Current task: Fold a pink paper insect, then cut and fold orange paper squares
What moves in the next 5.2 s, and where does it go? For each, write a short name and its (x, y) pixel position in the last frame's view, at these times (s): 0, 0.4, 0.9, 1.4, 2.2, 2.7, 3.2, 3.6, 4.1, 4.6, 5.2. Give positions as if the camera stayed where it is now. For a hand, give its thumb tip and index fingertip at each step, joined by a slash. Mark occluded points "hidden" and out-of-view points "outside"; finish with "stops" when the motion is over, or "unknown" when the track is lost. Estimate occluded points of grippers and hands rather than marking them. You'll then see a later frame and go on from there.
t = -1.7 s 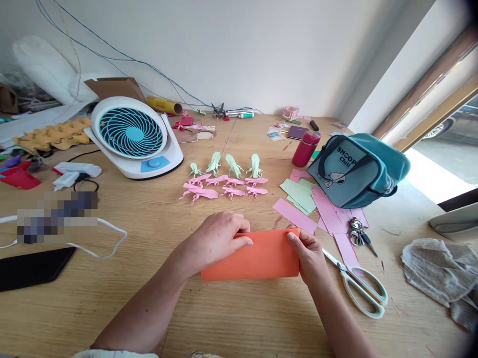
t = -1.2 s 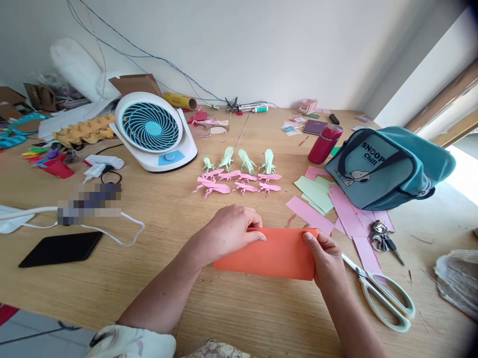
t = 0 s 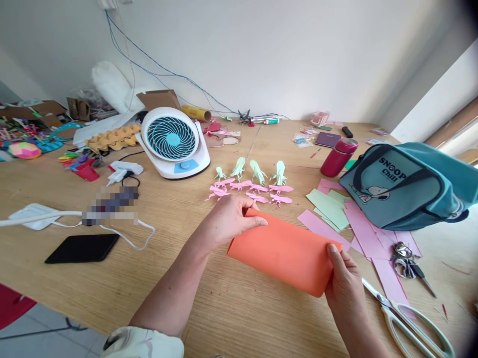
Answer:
folded orange paper sheet: (284, 253) (284, 252) (264, 251) (256, 270) (264, 283) (267, 282) (269, 286) (267, 285) (272, 284) (270, 283) (264, 281)
left hand: (266, 221)/(252, 224) (267, 219)/(255, 224) (251, 213)/(238, 220) (236, 233)/(226, 241) (241, 240)/(230, 249) (241, 244)/(234, 251) (240, 248)/(238, 251) (243, 247)/(251, 239) (271, 285)/(265, 274) (274, 291)/(269, 272) (268, 292)/(271, 269)
right hand: (328, 245)/(320, 242) (329, 245)/(320, 241) (307, 253)/(306, 258) (296, 260)/(294, 267) (298, 260)/(297, 265) (300, 260)/(299, 267) (299, 263)/(297, 263) (297, 261)/(292, 263) (299, 264)/(292, 265) (286, 276)/(282, 272) (279, 290)/(271, 264)

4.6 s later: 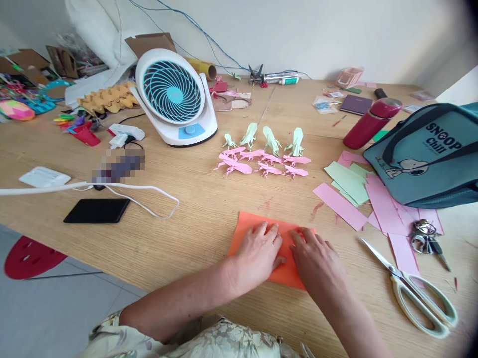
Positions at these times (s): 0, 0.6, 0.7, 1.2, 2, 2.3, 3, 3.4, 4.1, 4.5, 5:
left hand: (284, 257)/(279, 240) (278, 257)/(281, 237) (278, 257)/(281, 237) (274, 242)/(275, 241) (279, 255)/(281, 231) (277, 255)/(281, 230) (276, 245)/(283, 229) (274, 238)/(280, 233) (274, 251)/(280, 228) (274, 264)/(278, 228) (277, 269)/(279, 230)
right hand: (297, 245)/(292, 241) (289, 256)/(281, 233) (287, 256)/(281, 234) (280, 258)/(280, 235) (278, 265)/(283, 235) (279, 269)/(283, 239) (286, 243)/(278, 223) (288, 244)/(278, 221) (275, 257)/(280, 222) (272, 266)/(280, 225) (273, 273)/(280, 227)

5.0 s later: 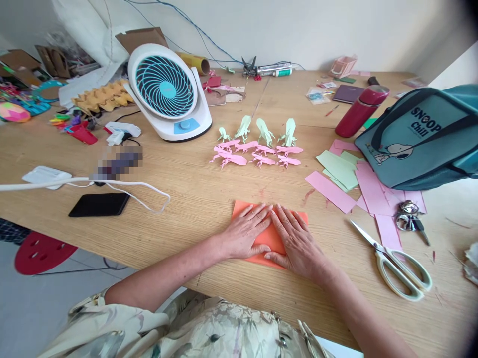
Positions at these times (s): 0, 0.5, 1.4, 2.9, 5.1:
left hand: (270, 251)/(272, 216) (266, 242)/(278, 219) (268, 235)/(274, 215) (255, 243)/(263, 218) (152, 190)/(137, 190)
right hand: (266, 254)/(272, 212) (244, 222)/(256, 200) (274, 228)/(283, 211) (270, 234)/(280, 213) (272, 234)/(280, 214)

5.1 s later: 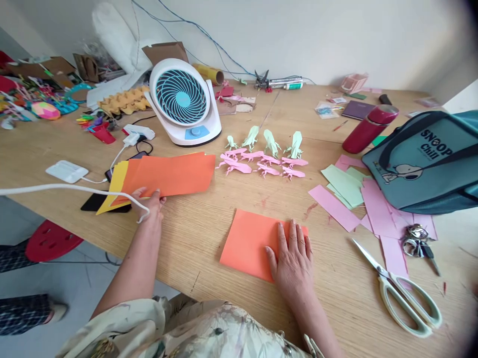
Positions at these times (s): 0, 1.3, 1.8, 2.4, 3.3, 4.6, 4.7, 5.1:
stack of orange and yellow paper sheets: (161, 178) (320, 216) (298, 247) (428, 313) (402, 297) (454, 297) stops
left hand: (159, 191)/(145, 191) (249, 188)/(244, 165) (271, 222)/(278, 215) (329, 267)/(345, 284) (282, 252)/(294, 258) (261, 262)/(276, 250) (260, 269)/(276, 254) (262, 313)/(276, 262)
right hand: (271, 246)/(281, 226) (360, 273)/(352, 245) (339, 270)/(325, 259) outside (451, 343)/(466, 343) unknown

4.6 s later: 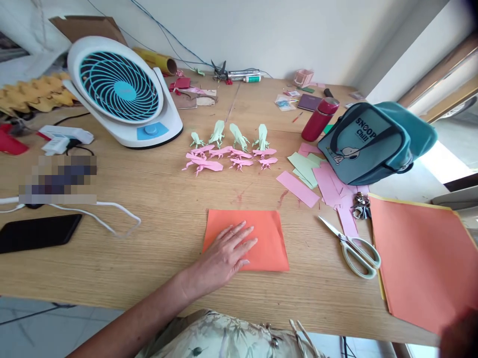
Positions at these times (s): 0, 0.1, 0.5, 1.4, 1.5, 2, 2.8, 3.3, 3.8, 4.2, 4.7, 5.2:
folded orange paper sheet: (246, 239) (246, 239) (242, 238) (245, 240) (245, 239) (245, 242) (256, 256) (260, 255) (260, 261) (261, 262) stops
left hand: (245, 257)/(258, 243) (245, 264)/(259, 245) (254, 305)/(260, 254) (255, 305)/(264, 263) (253, 306)/(262, 265) (230, 230)/(223, 213) (241, 229)/(249, 218) (253, 215)/(242, 224) (256, 218)/(239, 229) (257, 218)/(238, 231) (253, 218)/(248, 225) (256, 218)/(243, 228)

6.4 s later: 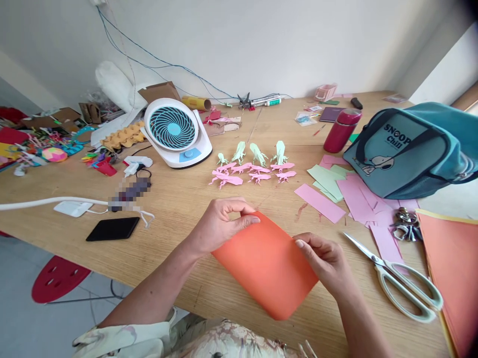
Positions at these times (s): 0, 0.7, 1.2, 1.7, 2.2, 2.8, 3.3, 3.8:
folded orange paper sheet: (266, 264) (260, 267) (244, 245) (260, 259) (263, 259) stops
left hand: (260, 219)/(255, 224) (253, 214)/(243, 221) (240, 203)/(233, 209) (265, 213)/(259, 218) (270, 215)/(266, 217) (269, 214)/(267, 217) (271, 214)/(267, 216) (270, 214)/(268, 208)
right hand: (296, 242)/(290, 252) (287, 251)/(291, 261) (289, 255)/(285, 251) (295, 280)/(287, 265) (293, 289)/(287, 269) (293, 290)/(285, 270) unknown

